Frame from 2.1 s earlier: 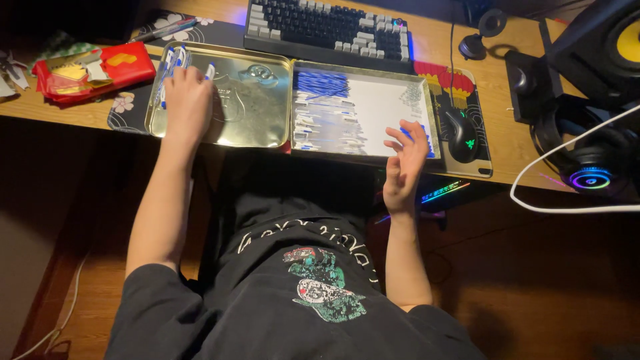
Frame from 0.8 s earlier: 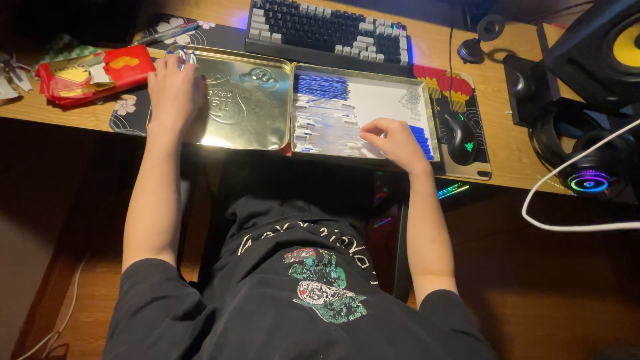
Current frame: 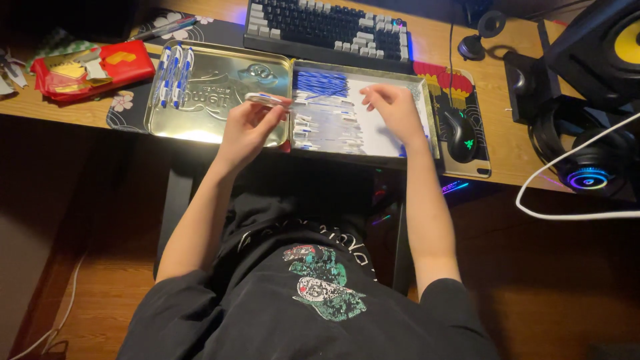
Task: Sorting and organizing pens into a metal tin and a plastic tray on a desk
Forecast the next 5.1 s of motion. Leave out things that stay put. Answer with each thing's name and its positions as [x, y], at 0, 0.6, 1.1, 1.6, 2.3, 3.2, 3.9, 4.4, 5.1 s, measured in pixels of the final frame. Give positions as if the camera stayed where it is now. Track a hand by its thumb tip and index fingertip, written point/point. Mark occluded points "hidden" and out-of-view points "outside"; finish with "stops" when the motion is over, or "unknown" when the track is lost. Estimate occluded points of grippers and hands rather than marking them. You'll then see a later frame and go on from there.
clear pen barrel with white clip: [280, 103] [261, 103] [264, 115] [286, 111] [300, 130] [291, 120] [283, 121] [281, 118] [295, 130]
thin blue ink refill: hidden hidden hidden hidden hidden hidden hidden [320, 84] [337, 99]
left hand: [284, 110]/[287, 103] [262, 99]/[269, 102] [266, 102]/[271, 113] [294, 121]/[290, 111] [304, 136]/[304, 127] [295, 125]/[293, 121] [289, 124]/[287, 119] [287, 122]/[289, 113] [305, 137]/[313, 119]
right hand: [368, 93]/[362, 93] [403, 101]/[405, 101] [408, 99]/[411, 100] [401, 90]/[401, 89] [326, 122]/[321, 118] [394, 71]/[400, 91] [333, 97]/[329, 91] [337, 91]/[339, 95] [332, 102]/[334, 95]

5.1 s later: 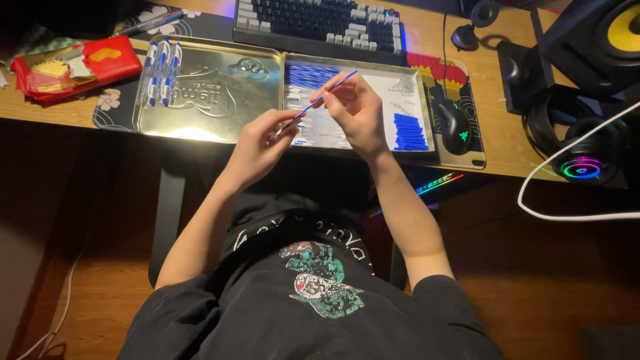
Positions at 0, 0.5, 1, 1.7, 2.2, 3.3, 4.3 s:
clear pen barrel with white clip: [286, 126] [285, 125] [286, 122] [279, 125] [283, 126] [288, 128] [315, 158]
thin blue ink refill: [328, 93] [331, 94] [314, 106] hidden hidden hidden hidden
blue pen plunger: hidden hidden hidden hidden [407, 117] [391, 88] [345, 153]
left hand: [296, 132]/[304, 114] [295, 130]/[302, 111] [293, 130]/[296, 110] [293, 126]/[295, 113] [296, 128]/[298, 115] [301, 134]/[308, 112] [334, 158]/[338, 151]
right hand: [322, 96]/[324, 88] [327, 96]/[328, 90] [318, 101]/[311, 104] [406, 115]/[403, 118] [404, 112]/[405, 117] [384, 96]/[390, 92] [344, 155]/[346, 148]

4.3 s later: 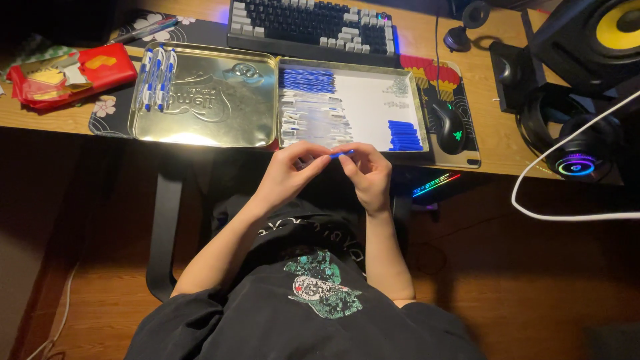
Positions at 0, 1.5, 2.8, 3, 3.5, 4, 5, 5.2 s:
clear pen barrel with white clip: [310, 159] [306, 162] [323, 158] [319, 166] [259, 115] [186, 98] [174, 88] [174, 86]
blue pen plunger: [340, 154] [344, 163] [353, 158] hidden hidden hidden hidden hidden
left hand: [330, 159]/[333, 152] [326, 164]/[328, 160] [329, 160]/[334, 154] [337, 169]/[340, 162] [267, 119]/[269, 111] [191, 99]/[186, 98] [181, 97]/[177, 100] [183, 98]/[178, 99]
right hand: [339, 155]/[341, 148] [345, 176]/[365, 117] [367, 160]/[371, 122] [348, 171]/[358, 125] [380, 158]/[387, 121] [378, 151]/[385, 122] [376, 145]/[392, 120] [376, 146]/[391, 120]

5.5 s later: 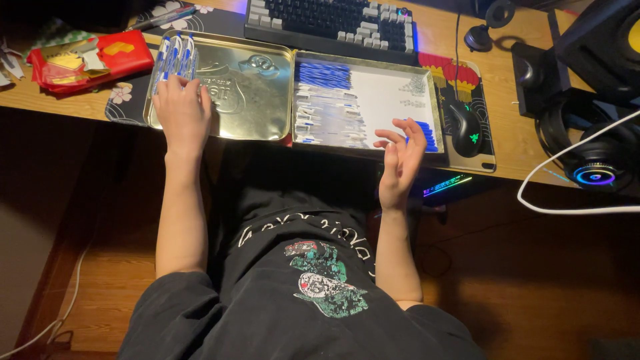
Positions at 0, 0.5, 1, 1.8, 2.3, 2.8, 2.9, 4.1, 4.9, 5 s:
clear pen barrel with white clip: hidden hidden hidden hidden [330, 100] [328, 89] [319, 94] [297, 112] [308, 119] [309, 120]
left hand: [204, 90]/[199, 88] [205, 92]/[201, 92] [208, 92]/[204, 89] [213, 93]/[207, 88] [215, 92]/[207, 82] [249, 96]/[250, 81] [274, 104]/[278, 87] [292, 119]/[296, 109] [305, 125]/[306, 118] [308, 126]/[308, 118]
right hand: [392, 145]/[409, 120] [391, 143]/[410, 120] [392, 143]/[409, 119] [425, 116]/[416, 114] [353, 110]/[350, 100] [350, 100]/[348, 95] [344, 105]/[340, 99] [400, 87]/[401, 89] [339, 115]/[336, 110] [339, 116]/[334, 112]

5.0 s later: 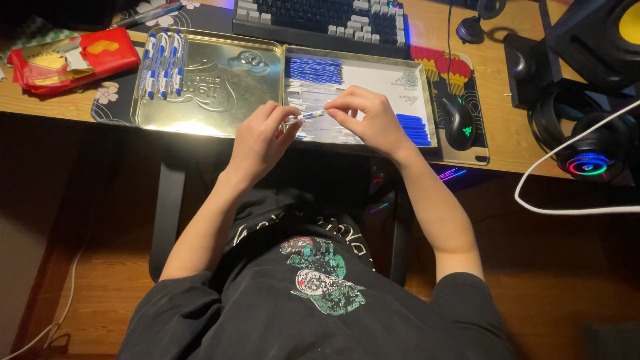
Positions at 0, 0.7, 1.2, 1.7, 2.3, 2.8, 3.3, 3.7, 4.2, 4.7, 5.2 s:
clear pen barrel with white clip: [299, 117] [300, 120] [288, 111] [288, 112] [283, 107] [292, 116] [287, 113] [288, 112] [277, 106] [274, 102] [279, 119]
thin blue ink refill: hidden hidden hidden [320, 67] [336, 46] [347, 76] [338, 88] [325, 98] hidden hidden hidden
left hand: [298, 123]/[298, 115] [300, 125]/[301, 118] [292, 115]/[288, 109] [290, 117]/[286, 111] [283, 115]/[286, 104] [298, 120]/[298, 112] [294, 116]/[295, 108] [294, 117]/[295, 108] [284, 107]/[283, 100] [275, 86]/[282, 81] [289, 109]/[290, 98]
right hand: [329, 113]/[324, 109] [327, 116]/[321, 110] [352, 80]/[350, 82] [335, 68]/[338, 72] [332, 78]/[332, 70] [329, 94]/[330, 89] [320, 100]/[318, 95] [317, 104]/[310, 99] [410, 125]/[409, 122] [414, 134]/[413, 130] [409, 130]/[415, 125]

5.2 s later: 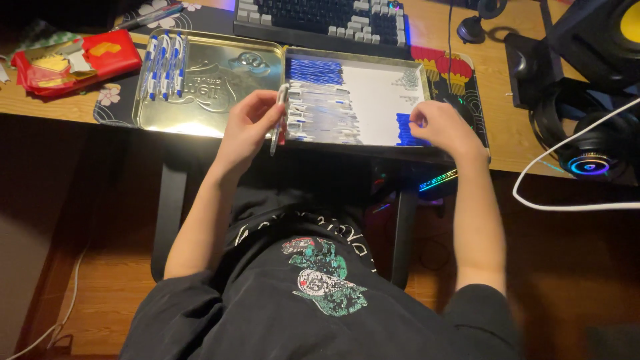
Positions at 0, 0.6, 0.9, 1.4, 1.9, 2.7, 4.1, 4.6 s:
clear pen barrel with white clip: [278, 118] [314, 156] [317, 160] [316, 158] [314, 158] [314, 158] [326, 164] [325, 164]
blue pen plunger: [412, 124] [358, 150] [350, 151] [347, 150] [345, 150] [339, 154] [360, 162] [361, 164]
left hand: [288, 108]/[290, 97] [329, 156]/[336, 141] [339, 158]/[341, 150] [337, 158]/[339, 150] [335, 159]/[336, 151] [336, 160]/[338, 149] [337, 165]/[339, 161] [340, 166]/[342, 163]
right hand: [408, 129]/[415, 124] [369, 143]/[369, 139] [360, 146]/[359, 141] [354, 147]/[354, 142] [353, 147]/[355, 138] [339, 154]/[342, 149] [344, 161]/[356, 118] [346, 163]/[355, 119]

